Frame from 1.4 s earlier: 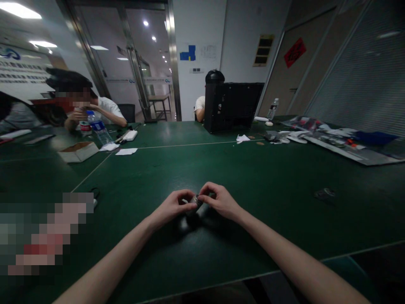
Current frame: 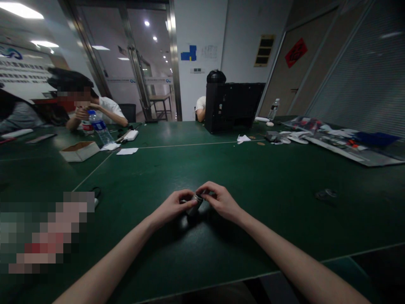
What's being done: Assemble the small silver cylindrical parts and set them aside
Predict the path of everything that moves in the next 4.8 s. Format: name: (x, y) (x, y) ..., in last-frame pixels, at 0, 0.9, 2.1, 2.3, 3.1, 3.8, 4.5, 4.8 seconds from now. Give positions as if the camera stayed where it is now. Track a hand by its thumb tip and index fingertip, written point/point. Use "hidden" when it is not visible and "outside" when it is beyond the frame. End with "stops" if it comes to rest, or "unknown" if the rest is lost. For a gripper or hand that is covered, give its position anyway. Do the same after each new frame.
left hand: (198, 202)/(199, 200) (198, 203)/(199, 202) (198, 203)/(199, 202) (198, 204)/(199, 201) (199, 209)/(201, 201) (196, 208)/(197, 199) (194, 211)/(195, 204) (194, 212)/(194, 204)
right hand: (202, 195)/(197, 195) (200, 195)/(200, 196) (201, 195)/(199, 196) (200, 196)/(199, 197) (199, 198)/(198, 200) (206, 204)/(203, 204) (213, 204)/(208, 199) (202, 209)/(197, 193)

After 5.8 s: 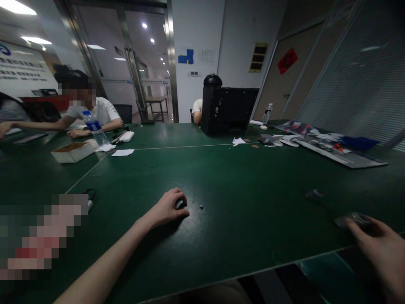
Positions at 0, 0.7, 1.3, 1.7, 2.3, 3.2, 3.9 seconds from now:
wide silver metal cylinder: (352, 222) (344, 210) stops
tiny metal piece: (201, 206) (201, 206) (197, 206) (193, 200) stops
right hand: (345, 218)/(354, 218) (254, 199)/(253, 191) (198, 206)/(196, 206) (194, 199)/(193, 203) (195, 197)/(193, 203) (194, 202)/(190, 198) (194, 203)/(192, 201)

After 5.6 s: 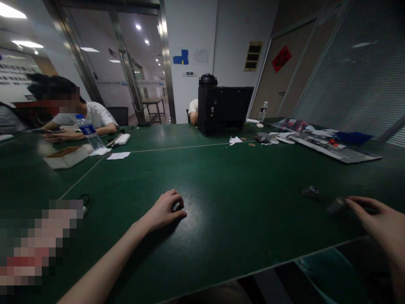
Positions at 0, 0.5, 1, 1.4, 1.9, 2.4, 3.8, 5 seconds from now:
silver cylindrical part with narrow end: (310, 192) (310, 192) (251, 186) (192, 209) (191, 210) (190, 209) (186, 203) (185, 204)
left hand: (187, 213)/(183, 208) (187, 214)/(183, 208) (187, 214)/(183, 208) (186, 215)/(184, 208) (186, 215)/(184, 208) (184, 217)/(187, 209) (185, 213)/(186, 202) (181, 207)/(184, 200)
right hand: (348, 203)/(351, 203) (315, 191)/(315, 181) (257, 191)/(251, 184) (195, 215)/(192, 209) (192, 221)/(189, 209) (194, 221)/(188, 204) (191, 216)/(186, 194) (192, 217)/(185, 195)

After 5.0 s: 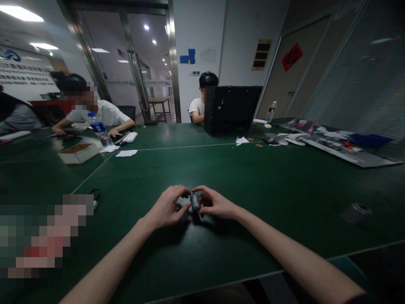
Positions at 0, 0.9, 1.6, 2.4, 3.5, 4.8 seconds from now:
right hand: (200, 215)/(193, 193) (200, 214)/(193, 193) (201, 206)/(194, 192) (203, 203)/(194, 194) (204, 203)/(194, 197) (200, 212)/(193, 190)

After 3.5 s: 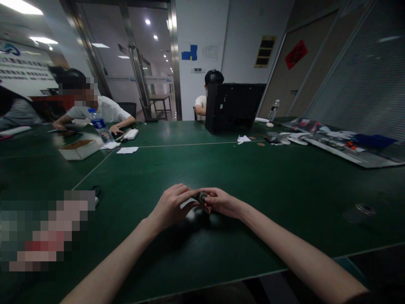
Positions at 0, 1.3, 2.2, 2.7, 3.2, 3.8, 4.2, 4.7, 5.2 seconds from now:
left hand: (196, 202)/(200, 193) (195, 207)/(196, 191) (191, 206)/(195, 193) (191, 206)/(195, 194) (196, 207)/(194, 199) (194, 208)/(195, 199) (193, 205)/(194, 197) (194, 196)/(199, 191) (191, 193)/(193, 189)
right hand: (206, 201)/(196, 195) (202, 210)/(194, 188) (200, 208)/(194, 188) (200, 209)/(195, 189) (201, 209)/(196, 189) (201, 209)/(196, 190) (199, 208)/(197, 188) (201, 196)/(204, 187) (201, 196)/(207, 189)

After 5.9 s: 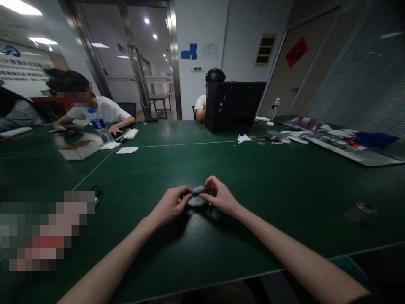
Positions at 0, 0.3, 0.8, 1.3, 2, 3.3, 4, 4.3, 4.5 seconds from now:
right hand: (199, 196)/(206, 188) (200, 198)/(198, 186) (200, 197)/(197, 189) stops

